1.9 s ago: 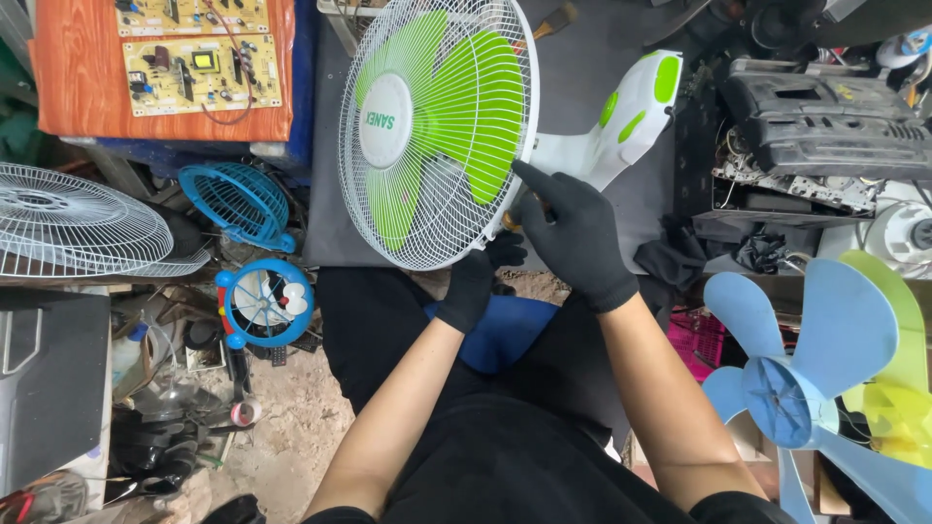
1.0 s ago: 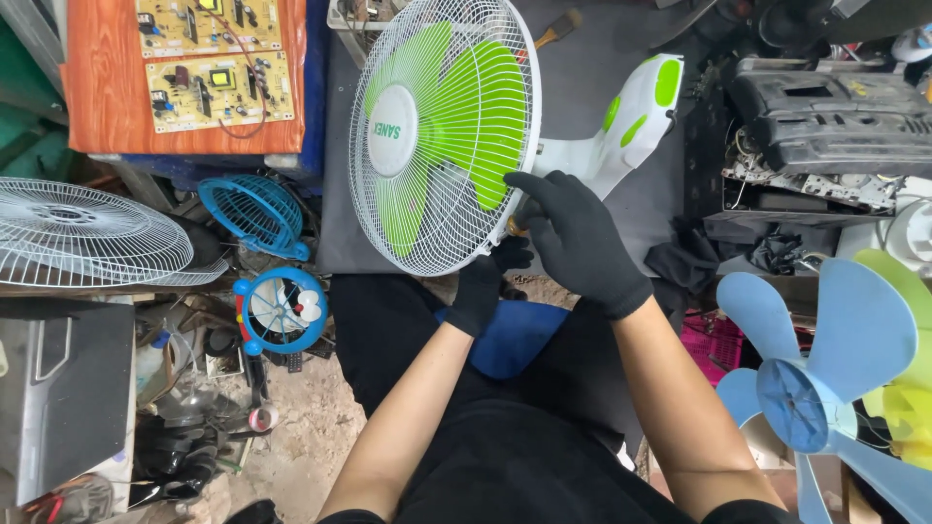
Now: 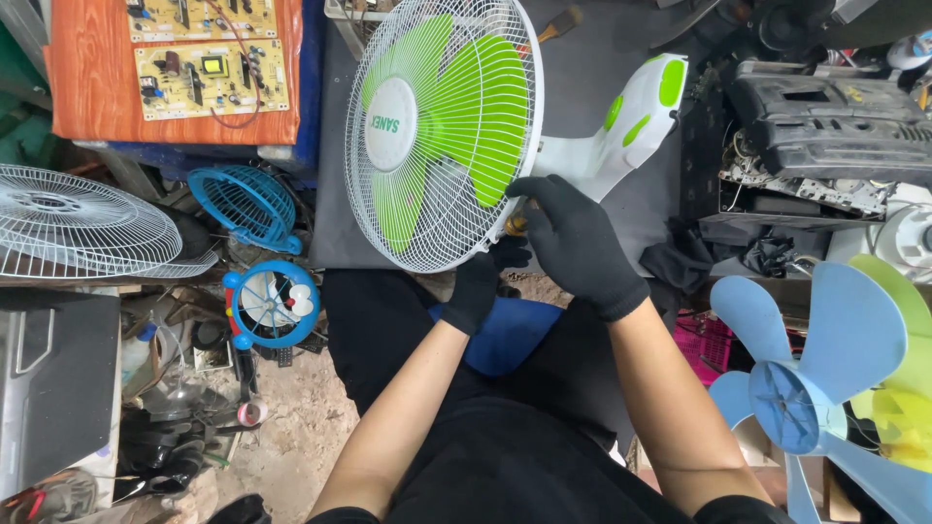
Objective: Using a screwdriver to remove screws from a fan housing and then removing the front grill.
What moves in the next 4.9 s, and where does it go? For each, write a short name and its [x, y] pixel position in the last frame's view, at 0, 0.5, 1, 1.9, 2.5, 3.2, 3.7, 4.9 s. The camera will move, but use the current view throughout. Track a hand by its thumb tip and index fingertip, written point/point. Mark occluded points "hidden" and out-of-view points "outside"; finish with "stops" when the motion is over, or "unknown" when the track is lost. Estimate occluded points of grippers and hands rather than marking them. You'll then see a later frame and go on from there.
amber-handled screwdriver: [517, 221] [534, 202] [517, 223] [529, 223] [526, 223] [522, 229] [523, 225] [526, 215]
left hand: [505, 244]/[512, 235] [514, 238]/[527, 241] [495, 252]/[512, 243] [494, 253]/[505, 242] stops
right hand: [527, 201]/[509, 185] [520, 203]/[518, 173] [530, 196]/[519, 166] [539, 205]/[536, 182] [540, 198]/[531, 172] [534, 204]/[519, 170] [536, 203]/[517, 180] [526, 208]/[521, 179]

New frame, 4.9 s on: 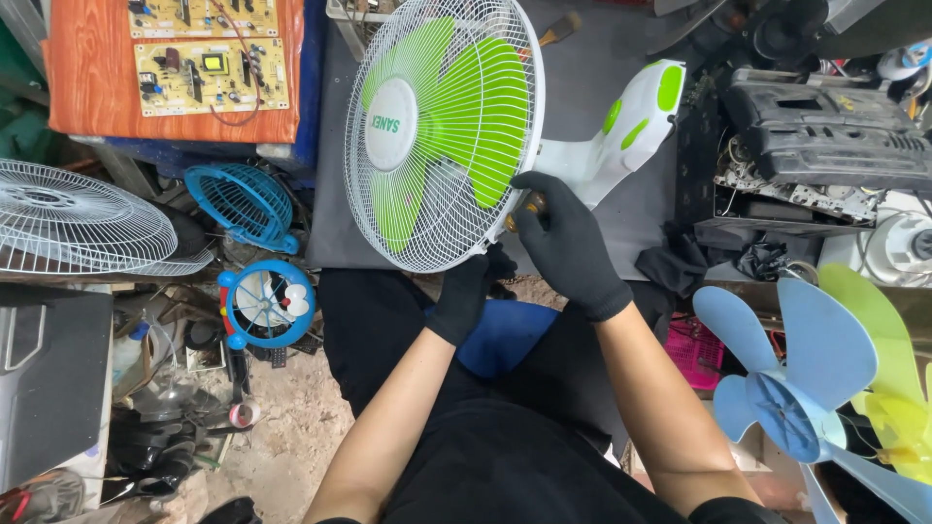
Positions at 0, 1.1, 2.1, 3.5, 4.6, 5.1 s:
amber-handled screwdriver: [523, 211] [543, 219] [527, 205] [530, 199] [523, 211] [519, 211]
left hand: [483, 250]/[500, 248] [481, 257]/[494, 268] [488, 263]/[502, 258] [489, 255]/[501, 247] [484, 246]/[499, 260] [486, 245]/[499, 261]
right hand: [523, 204]/[517, 175] [548, 200]/[563, 189] [536, 176]/[534, 164] [543, 182]/[524, 142] [532, 182]/[541, 152] [531, 184]/[523, 156]

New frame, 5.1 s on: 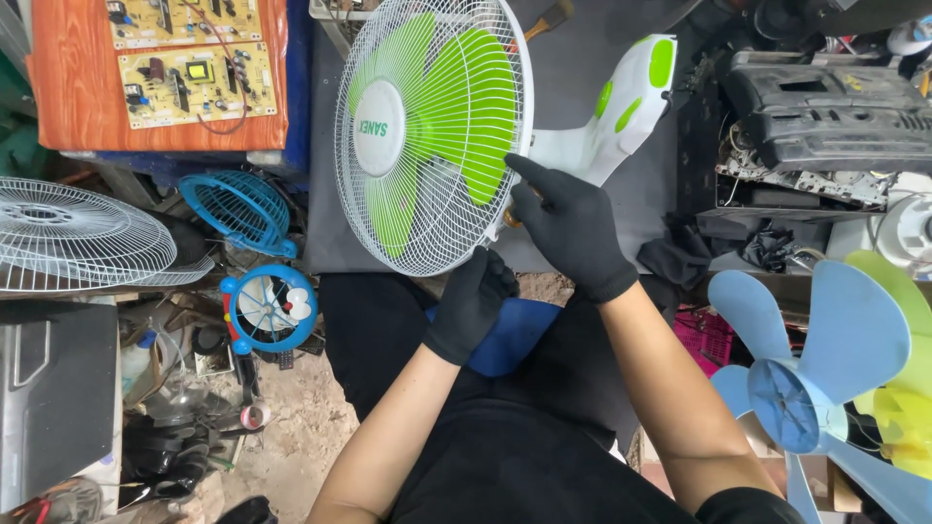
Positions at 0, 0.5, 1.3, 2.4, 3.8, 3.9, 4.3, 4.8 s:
white and green table fan: [526, 144] [525, 142] [528, 141] [524, 146] [498, 131] [499, 131] [504, 137] [498, 149]
white plastic grill retaining ring: [435, 132] [435, 130] [436, 131] [431, 129] [431, 133] [433, 134] [437, 135] [414, 122]
left hand: [481, 249]/[495, 265] [480, 246]/[493, 262] [478, 247]/[494, 265] [467, 245]/[491, 251] [337, 176]/[349, 185] [342, 183]/[347, 187] [356, 210]/[345, 210] [335, 205]/[345, 212]
right hand: [522, 189]/[513, 160] [526, 194]/[508, 148] [519, 191]/[508, 150] [626, 164]/[628, 167] [510, 60]/[523, 40] [508, 57]/[521, 37] [523, 48]/[543, 59] [507, 33]/[515, 44]

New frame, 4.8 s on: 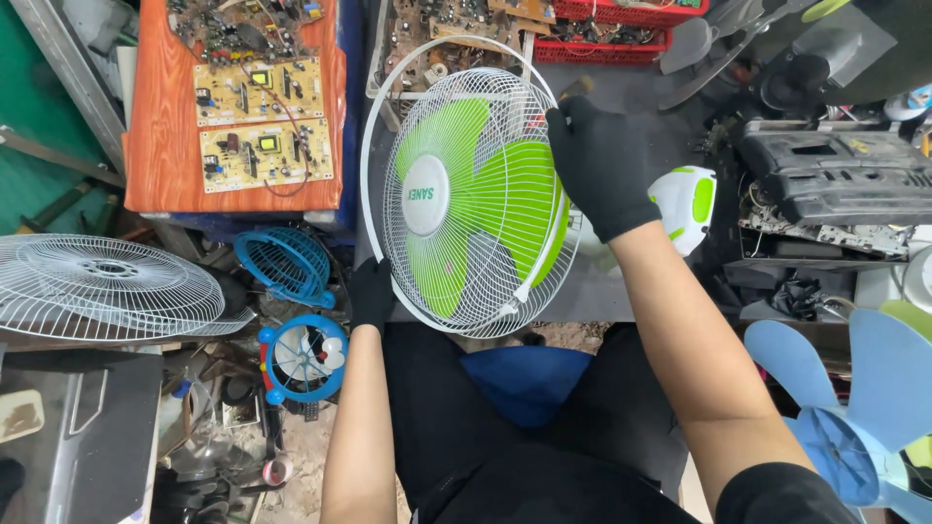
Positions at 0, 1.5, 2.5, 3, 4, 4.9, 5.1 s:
white and green table fan: [546, 207] [578, 175] [599, 200] stops
Sanex wire front grill: [444, 201] [480, 178] [477, 191] stops
white plastic grill retaining ring: [463, 183] [496, 166] [493, 170] [491, 171] [489, 177] [465, 116] [483, 112]
left hand: [384, 256]/[390, 263] [435, 264]/[428, 256] [420, 275]/[439, 258] [423, 277]/[424, 267] [403, 299]/[410, 290] [503, 263]/[457, 222] [525, 242]/[523, 239]
right hand: [554, 111]/[559, 119] [568, 47]/[564, 67] [613, 81]/[607, 100] [610, 76]/[606, 77] [625, 66]/[612, 81] [634, 35]/outside [652, 27]/[632, 12]

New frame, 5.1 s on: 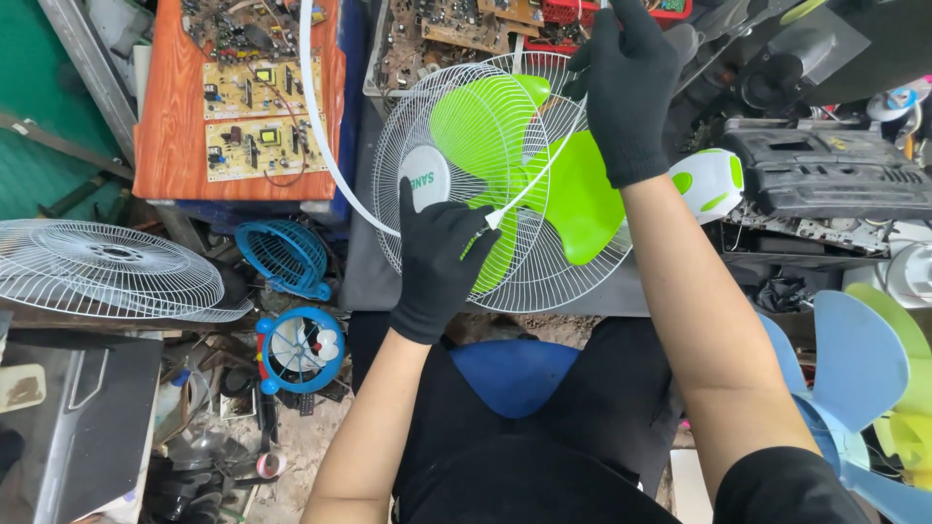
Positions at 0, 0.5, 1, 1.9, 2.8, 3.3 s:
white plastic grill retaining ring: [453, 95] [476, 101] [506, 88] [518, 120] [527, 128] [518, 124]
left hand: [494, 220]/[492, 217] [520, 231]/[512, 236] [536, 226]/[535, 218] [542, 237]/[538, 229] [532, 252]/[530, 245] [524, 247]/[524, 244]
right hand: [608, 15]/[591, 2] [638, 10]/[611, 20] [684, 29]/outside [600, 152]/[601, 117] [624, 144]/[605, 117] [617, 138]/[594, 119]

